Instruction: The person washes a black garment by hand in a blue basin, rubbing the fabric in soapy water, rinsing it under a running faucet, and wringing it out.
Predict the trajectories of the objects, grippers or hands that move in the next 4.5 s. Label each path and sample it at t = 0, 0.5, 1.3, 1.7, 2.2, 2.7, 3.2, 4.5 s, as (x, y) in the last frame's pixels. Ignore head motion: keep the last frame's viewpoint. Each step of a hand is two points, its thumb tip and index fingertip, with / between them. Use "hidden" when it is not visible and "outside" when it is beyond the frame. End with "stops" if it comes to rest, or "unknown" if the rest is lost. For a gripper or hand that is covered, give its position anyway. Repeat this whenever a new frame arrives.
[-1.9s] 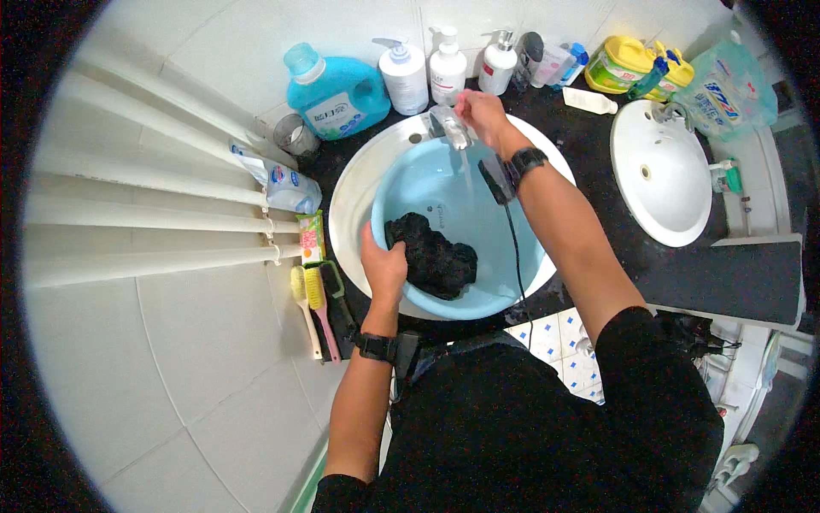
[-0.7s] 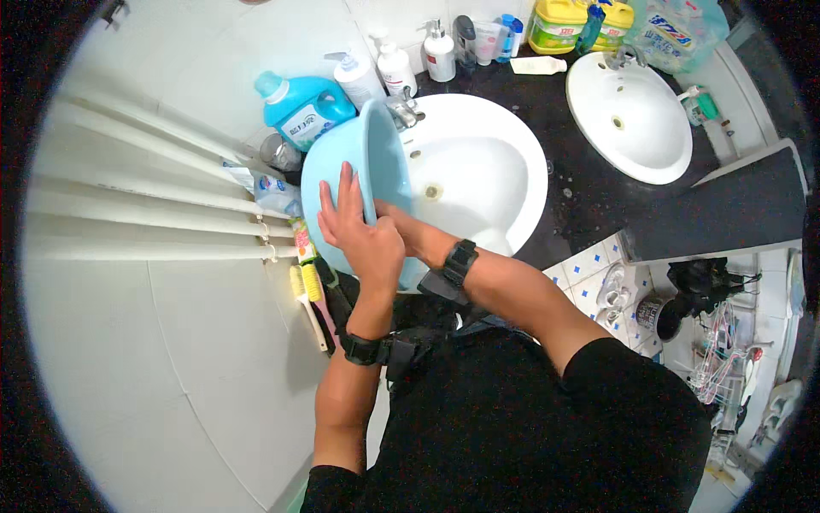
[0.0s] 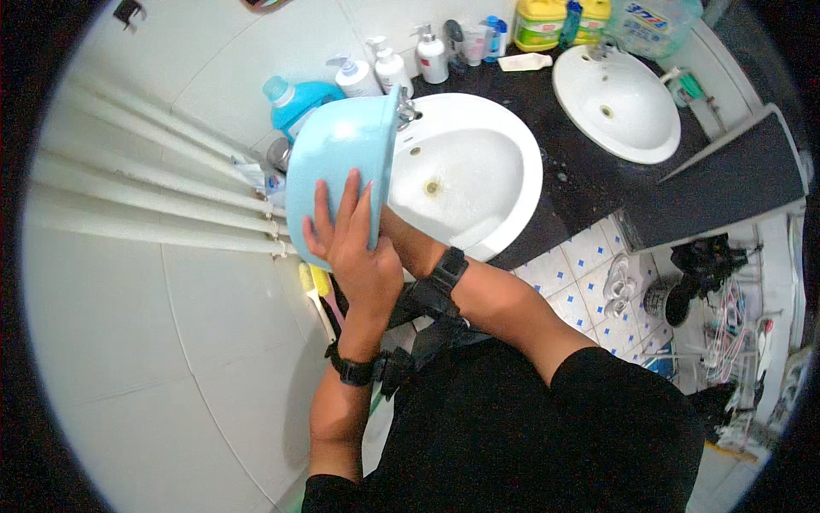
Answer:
light blue plastic basin: (341, 173) (549, 131) (637, 167) (642, 175) stops
black garment: hidden (467, 185) (616, 179) (645, 155) (632, 152) (612, 151) (637, 164) (634, 146)
left hand: (374, 235)/(375, 184) (441, 183)/(411, 123) (570, 164)/(565, 121) (589, 140)/(585, 129) (594, 101)/(594, 87) (620, 90)/(624, 97) (602, 90)/(593, 88) (604, 71)/(605, 64)
right hand: (357, 200)/(334, 201) (424, 155)/(425, 130) (622, 131)/(625, 125) (723, 104)/(727, 99) (709, 126)/(707, 121) (580, 176)/(594, 164) (679, 163)/(674, 155) (682, 158)/(675, 157)

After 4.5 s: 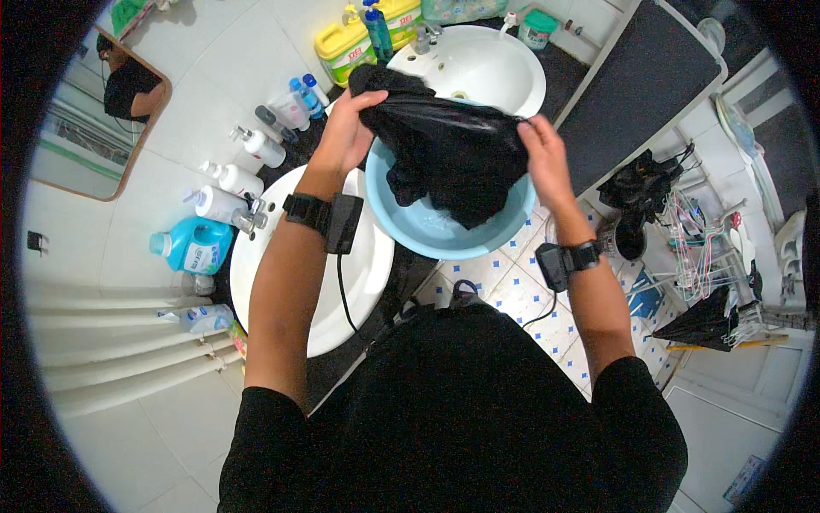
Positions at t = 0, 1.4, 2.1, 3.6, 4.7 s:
black garment: (448, 147) (453, 128) (469, 111) (452, 78) (325, 94)
left hand: (382, 89)/(386, 77) (382, 40)/(379, 46) (496, 114)/(470, 58) (393, 72)/(385, 91) (337, 81)/(336, 57)
right hand: (519, 123)/(513, 126) (556, 81)/(543, 83) outside (470, 28)/outside (311, 62)/(314, 8)

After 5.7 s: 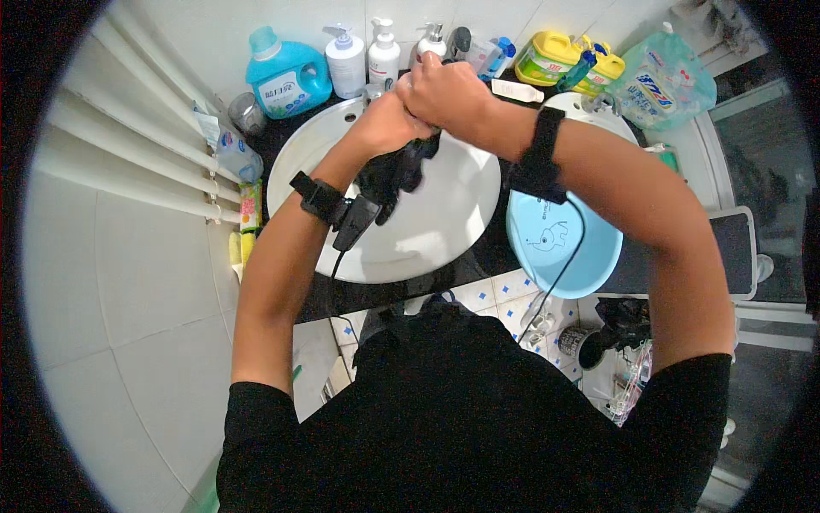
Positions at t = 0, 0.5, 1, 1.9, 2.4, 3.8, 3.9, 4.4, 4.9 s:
black garment: (400, 160) (399, 178) (369, 174) (388, 176) (385, 161) (395, 164) (390, 177) (418, 161) (407, 112)
left hand: (434, 127)/(425, 105) (427, 151)/(411, 109) (392, 141)/(399, 137) (409, 147)/(385, 115) (409, 153)/(416, 134) (433, 151)/(434, 135) (430, 161)/(432, 130) (440, 139)/(414, 121) (426, 78)/(422, 78)
right hand: (425, 96)/(415, 78) (438, 131)/(422, 117) (404, 122)/(356, 139) (417, 131)/(403, 117) (398, 120)/(388, 59) (425, 80)/(397, 56) (402, 99)/(381, 86) (432, 71)/(427, 66) (396, 146)/(420, 87)

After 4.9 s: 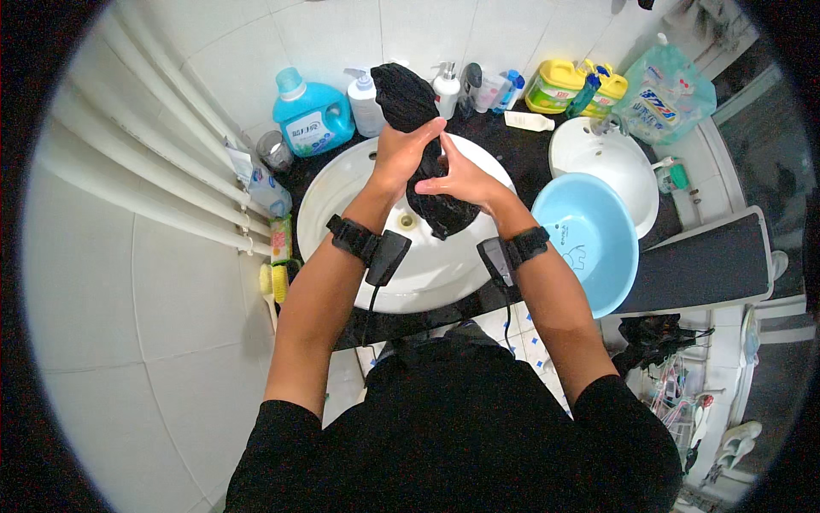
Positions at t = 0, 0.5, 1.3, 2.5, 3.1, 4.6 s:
black garment: (424, 151) (383, 130) (414, 166) (451, 151) (451, 141) (463, 176)
left hand: (439, 119)/(435, 119) (406, 123)/(391, 121) (422, 151)/(421, 133) (394, 142)/(429, 158) (401, 158)/(403, 163) (410, 164)/(437, 180)
right hand: (417, 183)/(434, 126) (411, 170)/(425, 122) (405, 197)/(392, 179) (396, 183)/(407, 168) (416, 162)/(426, 155) (447, 168)/(447, 162)

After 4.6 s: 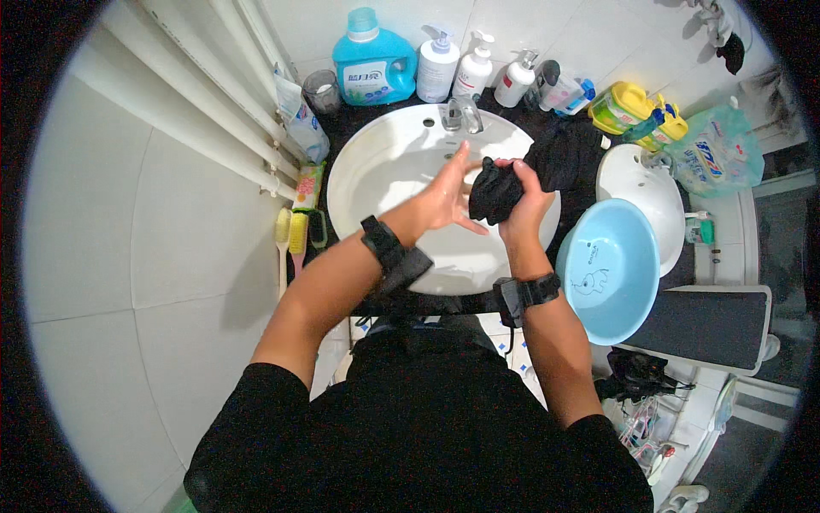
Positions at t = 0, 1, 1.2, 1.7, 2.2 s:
black garment: (528, 173) (517, 161) (524, 179) (540, 200) (523, 173)
left hand: (475, 143)/(494, 167) (481, 162)/(488, 152) (490, 153)/(487, 143) (468, 97)/(461, 97) (465, 156)/(459, 165)
right hand: (514, 160)/(515, 153) (504, 160)/(500, 160) (509, 169)/(517, 166) (525, 194)/(531, 189) (499, 168)/(509, 168)

